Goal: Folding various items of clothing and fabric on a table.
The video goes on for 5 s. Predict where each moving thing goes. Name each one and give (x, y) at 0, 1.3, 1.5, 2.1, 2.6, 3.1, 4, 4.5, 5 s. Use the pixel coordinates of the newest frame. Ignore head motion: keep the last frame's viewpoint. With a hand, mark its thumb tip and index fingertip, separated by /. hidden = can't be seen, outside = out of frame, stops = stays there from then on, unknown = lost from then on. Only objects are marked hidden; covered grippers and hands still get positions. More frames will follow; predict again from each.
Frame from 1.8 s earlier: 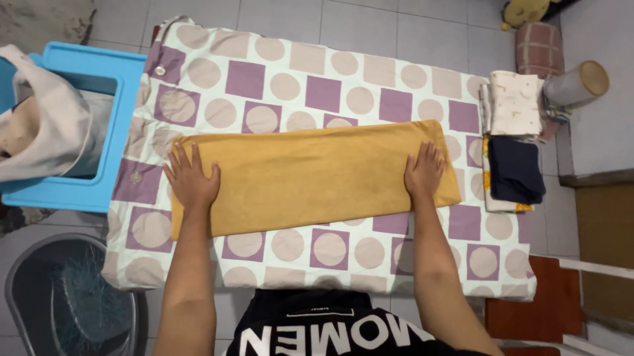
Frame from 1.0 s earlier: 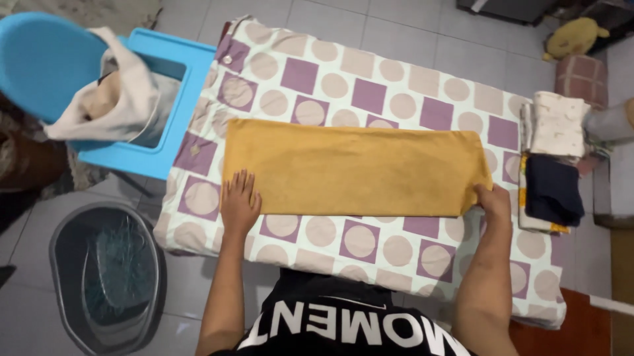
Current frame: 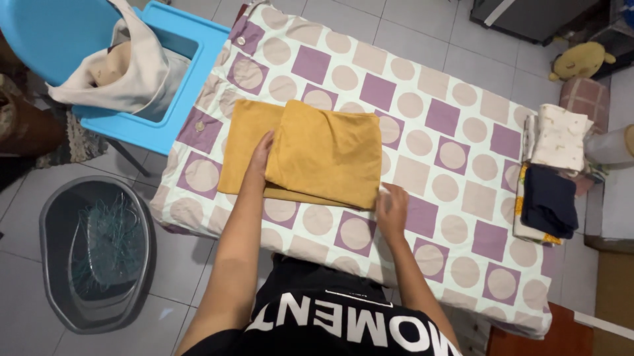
mustard yellow cloth: (312, 154) (304, 155) (305, 155) (304, 154) (292, 142) (291, 141) (331, 169) (435, 129) (387, 148)
left hand: (275, 127)/(283, 132) (251, 126)/(244, 109) (249, 134)/(243, 120) (239, 163)/(228, 152) (224, 154)/(215, 155) (227, 153)/(217, 165) (246, 152)/(245, 151) (342, 105)/(334, 94) (322, 153)/(312, 159)
right hand: (379, 192)/(379, 183) (401, 205)/(400, 194) (400, 205)/(399, 194) (394, 198)/(394, 190) (346, 175)/(352, 175) (347, 175)/(352, 176) (415, 182)/(409, 182) (517, 171)/(517, 177) (428, 198)/(428, 197)

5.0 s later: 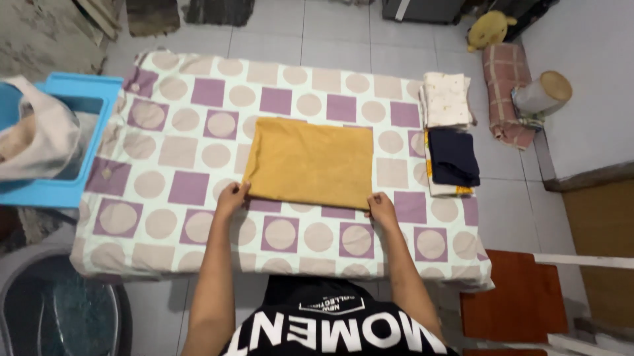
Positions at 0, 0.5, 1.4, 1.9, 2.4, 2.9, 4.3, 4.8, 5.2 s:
left hand: (255, 183)/(249, 191) (248, 193)/(239, 192) (300, 167)/(296, 150) (284, 164)/(277, 143) (307, 160)/(300, 143) (326, 152)/(323, 130) (268, 165)/(262, 146) (260, 191)/(256, 170) (261, 192)/(256, 173)
right hand: (368, 198)/(369, 197) (361, 202)/(365, 199) (331, 173)/(332, 155) (329, 153)/(338, 136) (329, 148)/(337, 131) (331, 147)/(337, 131) (332, 148)/(340, 133) (337, 161)/(341, 145) (332, 192)/(337, 172)

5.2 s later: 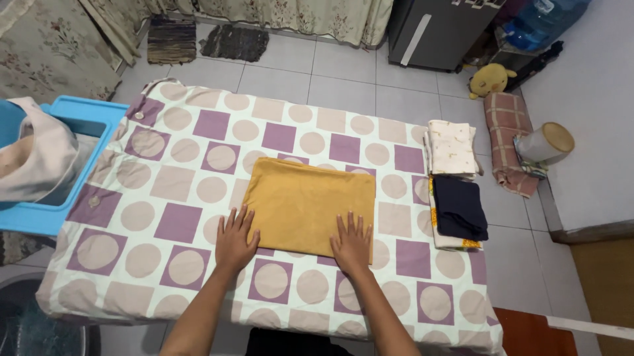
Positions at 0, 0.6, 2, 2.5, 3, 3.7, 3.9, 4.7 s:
right hand: (331, 235)/(337, 215) (269, 235)/(257, 212) (270, 211)/(268, 190) (308, 187)/(307, 168) (311, 227)/(313, 207) (326, 225)/(330, 207) (326, 221)/(332, 202) (328, 235)/(338, 213)

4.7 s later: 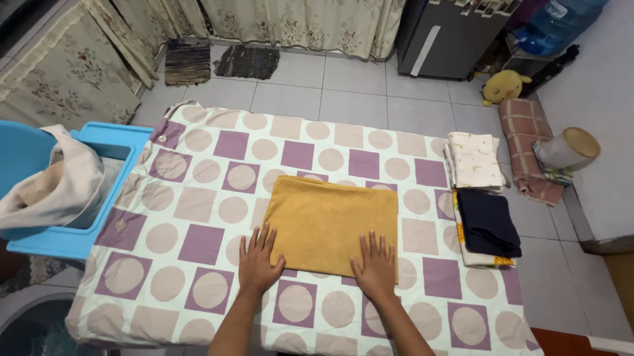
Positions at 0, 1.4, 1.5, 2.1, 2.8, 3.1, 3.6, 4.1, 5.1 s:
mustard yellow cloth: (332, 227) (332, 227) (332, 227) (332, 227) (332, 227) (332, 227) (332, 227) (332, 234) (372, 252)
left hand: (281, 257)/(277, 229) (284, 252)/(275, 227) (283, 251)/(275, 227) (273, 254)/(272, 225) (273, 253)/(266, 228) (269, 251)/(265, 232) (231, 285)/(215, 269) (235, 291)/(217, 275) (233, 289)/(214, 274)
right hand: (352, 256)/(361, 233) (295, 199)/(298, 179) (295, 201)/(298, 181) (271, 211)/(271, 189) (276, 276)/(270, 254) (326, 283)/(326, 266) (384, 238)/(397, 229) (378, 240)/(382, 236) (405, 244)/(414, 229)

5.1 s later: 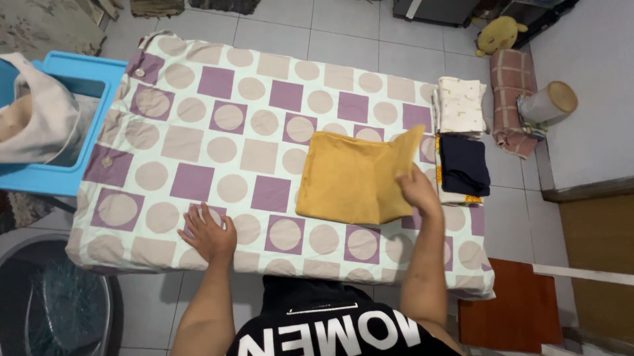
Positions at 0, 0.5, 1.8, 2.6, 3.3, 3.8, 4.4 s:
mustard yellow cloth: (359, 179) (337, 177) stops
left hand: (222, 218)/(202, 203) (222, 219)/(203, 204) (309, 223)/(305, 197) (316, 225)/(314, 200) (328, 241)/(333, 218) stops
right hand: (390, 174)/(399, 162) (308, 193)/(318, 168) (337, 219)/(344, 189) (352, 223)/(352, 196) (325, 168)/(333, 147) (315, 182)/(312, 163) (304, 150)/(305, 129)

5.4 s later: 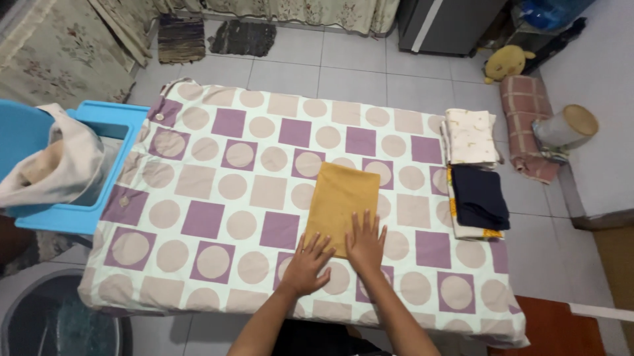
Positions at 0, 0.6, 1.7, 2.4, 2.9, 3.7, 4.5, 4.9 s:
mustard yellow cloth: (343, 210) (343, 210) (348, 210) (335, 253) (330, 256) (335, 234) (334, 240) (333, 242)
left hand: (331, 270)/(336, 249) (321, 258)/(324, 236) (256, 276)/(248, 256) (310, 271)/(321, 252) (306, 275)/(307, 260) (311, 227)/(303, 231) (329, 246)/(332, 231) (329, 254)/(323, 225)
right hand: (347, 231)/(355, 211) (334, 255)/(325, 230) (345, 240)/(330, 224) (335, 289)/(319, 277) (356, 285)/(341, 263) (364, 228)/(367, 238) (329, 239)/(327, 220) (328, 231)/(329, 212)

